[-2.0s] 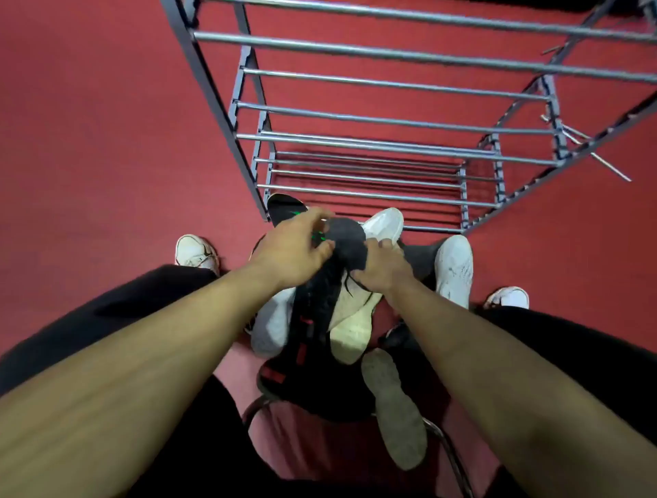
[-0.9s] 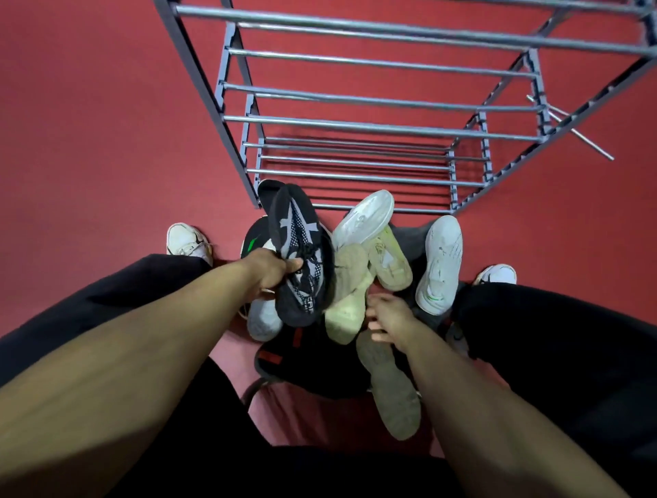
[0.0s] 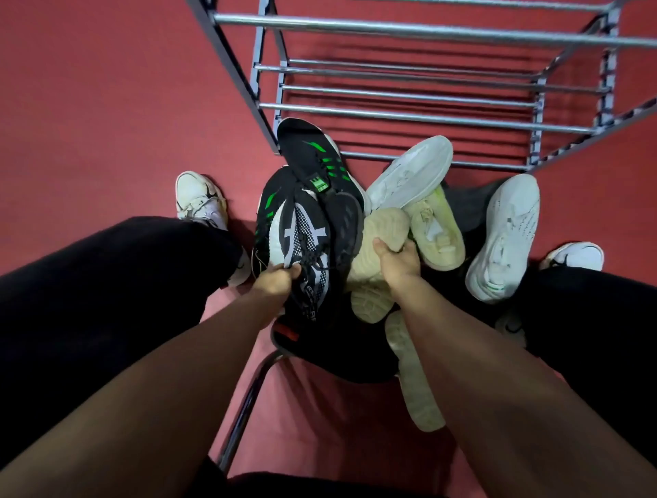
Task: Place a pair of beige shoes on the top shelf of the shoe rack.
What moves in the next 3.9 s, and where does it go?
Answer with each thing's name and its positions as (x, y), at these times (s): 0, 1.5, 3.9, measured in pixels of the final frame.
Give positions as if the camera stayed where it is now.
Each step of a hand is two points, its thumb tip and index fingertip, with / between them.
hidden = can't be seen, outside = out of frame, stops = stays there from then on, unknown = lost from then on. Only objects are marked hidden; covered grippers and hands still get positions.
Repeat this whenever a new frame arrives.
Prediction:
beige sneaker with round logo: (378, 246) (379, 270) (448, 96)
beige sneaker: (435, 228) (438, 226) (492, 113)
black sneaker with white pattern: (305, 252) (271, 225) (271, 225)
left hand: (300, 266)/(302, 268) (356, 263)/(348, 256) (431, 131)/(426, 133)
right hand: (377, 239)/(391, 241) (434, 242)/(452, 268) (496, 158)/(498, 144)

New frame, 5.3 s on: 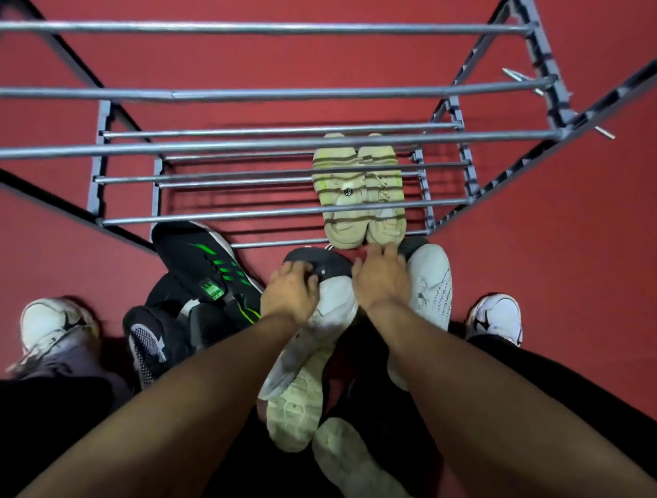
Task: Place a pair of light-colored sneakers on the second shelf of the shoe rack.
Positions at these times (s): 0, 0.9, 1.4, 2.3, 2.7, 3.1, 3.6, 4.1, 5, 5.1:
cream and pink sneaker: (298, 406) (298, 406) (298, 406) (298, 406) (298, 406) (308, 382) (309, 379) (231, 295) (207, 357) (206, 360)
cream and pink sneaker: (354, 462) (354, 462) (354, 462) (354, 462) (354, 462) (356, 479) outside (337, 405) (313, 368) (319, 378)
white sneaker: (311, 334) (300, 364) (279, 358) (254, 373) (230, 340) (249, 397) stops
white knit sneaker with mint accent: (426, 293) (426, 310) (413, 326) (361, 318) (372, 316) stops
left hand: (313, 275)/(307, 267) (295, 368)/(295, 359) (268, 337)/(266, 344) (246, 391)/(238, 367) (247, 386)/(244, 345) (312, 331)/(301, 303) (326, 342)/(307, 323) (247, 339)/(205, 317) (191, 443)/(198, 424) (197, 431)/(208, 430)
right hand: (361, 257)/(373, 248) (433, 334)/(445, 323) (399, 365)/(398, 364) (398, 364)/(407, 342) (379, 407)/(395, 401) (342, 465)/(366, 442) (337, 454)/(354, 433) (315, 412)/(316, 386) (325, 435)/(305, 414) (312, 427)/(310, 419)

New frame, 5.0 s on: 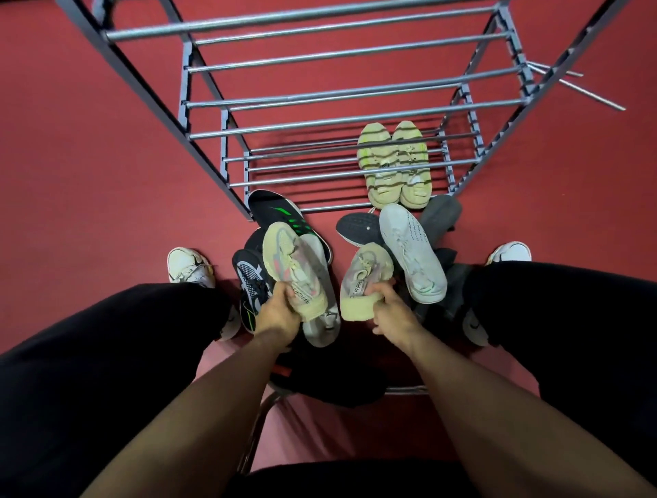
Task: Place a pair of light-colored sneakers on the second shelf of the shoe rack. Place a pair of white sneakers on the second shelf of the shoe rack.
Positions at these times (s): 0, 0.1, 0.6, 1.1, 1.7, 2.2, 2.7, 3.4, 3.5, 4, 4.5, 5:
cream and pink sneaker: (295, 270) (293, 273) (279, 265) (255, 246) (273, 263) (278, 270) (278, 268) (267, 208) (271, 203) (279, 176) (284, 169) (284, 177)
cream and pink sneaker: (364, 281) (369, 289) (368, 315) (368, 315) (368, 315) (361, 304) (366, 303) (332, 228) (330, 229) (318, 180) (314, 165) (316, 173)
black and green sneaker: (280, 214) (280, 214) (280, 214) (286, 220) (359, 240) (367, 247) stops
left hand: (292, 311)/(296, 300) (296, 304)/(302, 303) (291, 301)/(290, 293) (276, 303)/(277, 288) (288, 310)/(291, 296) (288, 311)/(291, 300) (286, 302)/(286, 289) (270, 241)/(271, 229) (271, 235)/(272, 225) (274, 206)/(274, 198) (277, 193)/(274, 203) (274, 207)/(274, 210)
right hand: (376, 306)/(362, 295) (368, 301)/(365, 302) (399, 300)/(399, 292) (327, 251)/(329, 244) (396, 239)/(406, 233) (360, 335)/(378, 324) (366, 332)/(386, 332) (342, 251)/(340, 253) (341, 254)/(337, 256) (326, 192)/(328, 201) (325, 186)/(326, 186) (330, 200)/(334, 201)

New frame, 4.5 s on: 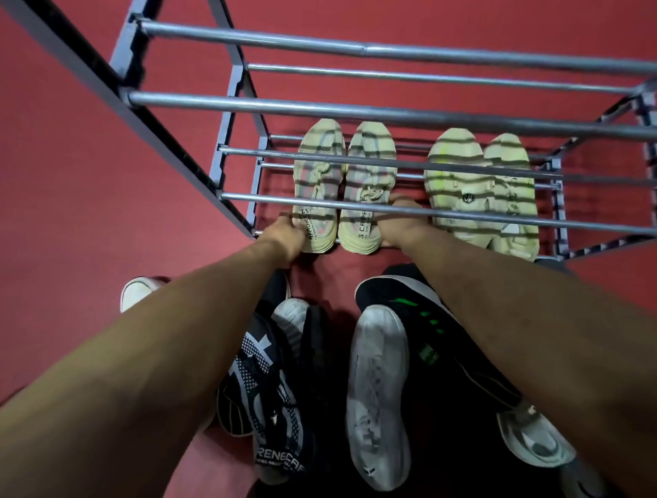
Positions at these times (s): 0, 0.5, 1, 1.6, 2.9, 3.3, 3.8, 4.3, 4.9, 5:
cream and pink sneaker: (318, 185) (319, 201) stops
white sneaker: (378, 396) (378, 396) (378, 396) (388, 408) hidden hidden hidden hidden hidden outside
white sneaker: (292, 319) (292, 319) (292, 319) (292, 319) (292, 319) (292, 319) (292, 363) (325, 370) stops
black and green sneaker: (436, 337) (436, 337) (436, 337) (436, 337) (418, 371) (414, 359) (440, 370) stops
black sneaker with white pattern: (269, 395) (269, 395) (269, 395) (269, 395) (250, 418) (330, 401) (394, 425) stops
left hand: (300, 218)/(293, 229) (296, 248)/(294, 249) (290, 394)/(291, 378) (381, 429)/(363, 434) (272, 417)/(241, 426) (325, 443)/(321, 410) (281, 422)/(244, 427) (306, 413)/(312, 406) (312, 423)/(315, 416) (325, 430)/(323, 414)
right hand: (376, 219)/(377, 219) (386, 250)/(389, 248) (392, 433)/(413, 428) (452, 467)/(454, 464) (464, 440)/(455, 432) (462, 443)/(452, 423) (485, 441)/(471, 425) (472, 438)/(462, 418) (449, 495)/outside outside

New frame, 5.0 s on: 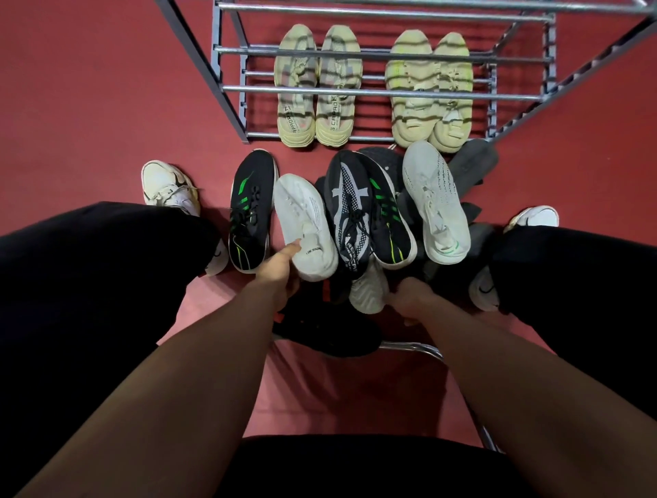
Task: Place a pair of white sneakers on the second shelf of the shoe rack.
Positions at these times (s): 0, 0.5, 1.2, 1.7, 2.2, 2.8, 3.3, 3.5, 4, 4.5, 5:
white sneaker: (369, 290) (369, 276) (368, 170) (386, 144) (377, 165) (341, 224) (314, 238) (297, 179) (260, 58) (257, 8) (263, 72)
white sneaker: (305, 227) (293, 216) (300, 185) (345, 184) (425, 187) (416, 204) (441, 203) (438, 193) (369, 60) (324, 12) (320, 71)
left hand: (306, 243)/(305, 247) (296, 235)/(295, 234) (296, 214)/(301, 215) (342, 216)/(341, 223) (392, 117)/(353, 120) (320, 163)/(285, 181) (277, 230)/(274, 237) (266, 224)/(274, 221) (264, 128)/(266, 126) (250, 76)/(256, 76) (239, 117)/(248, 122)
right hand: (384, 297)/(396, 310) (361, 285)/(365, 287) (390, 198)/(387, 193) (365, 225)/(364, 217) (415, 251)/(410, 234) (424, 244)/(412, 237) (448, 251)/(437, 243) (444, 247)/(429, 233) (391, 121)/(376, 121) (345, 65)/(347, 64) (347, 132)/(347, 127)

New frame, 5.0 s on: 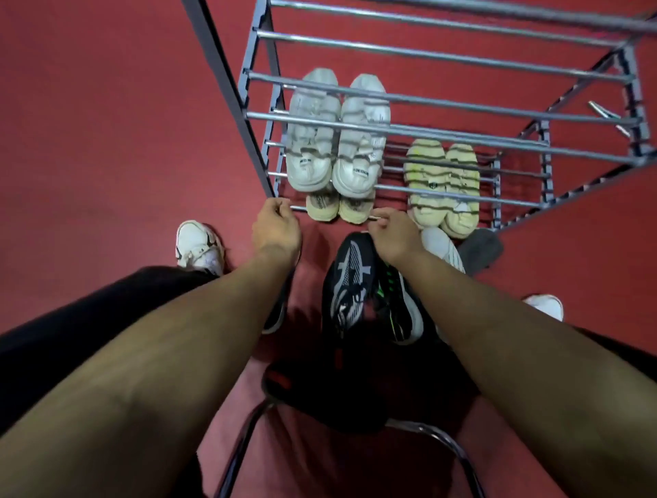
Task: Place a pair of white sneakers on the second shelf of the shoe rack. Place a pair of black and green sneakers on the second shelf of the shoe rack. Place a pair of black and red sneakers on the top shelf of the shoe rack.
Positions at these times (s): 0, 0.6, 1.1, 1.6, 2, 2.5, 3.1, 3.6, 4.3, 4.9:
white knit sneaker with mint accent: (441, 249) (441, 249) (441, 249) (441, 249) (441, 249) (441, 249) (441, 249) (441, 249) (441, 249) (453, 286)
black and green sneaker: (399, 305) (399, 305) (399, 305) (389, 274) (387, 280) (424, 291) (507, 228) (493, 150) (485, 160) (485, 160)
black and green sneaker: (276, 308) (276, 308) (276, 308) (278, 271) (299, 272) (336, 395) (449, 268) (443, 149) (435, 153) (435, 153)
left hand: (282, 203)/(288, 206) (319, 326)/(315, 325) (292, 317)/(296, 307) (251, 312)/(248, 331) (295, 294)/(293, 302) (320, 347)/(328, 360) (396, 279)/(402, 287) (413, 181)/(413, 189) (396, 208)/(397, 204) (311, 342)/(309, 343)
right hand: (373, 221)/(372, 215) (357, 332)/(371, 329) (362, 319)/(367, 316) (396, 314)/(426, 300) (396, 311)/(408, 303) (435, 317)/(438, 316) (516, 261)/(521, 273) (507, 179)/(502, 178) (491, 223)/(504, 218) (421, 319)/(436, 292)

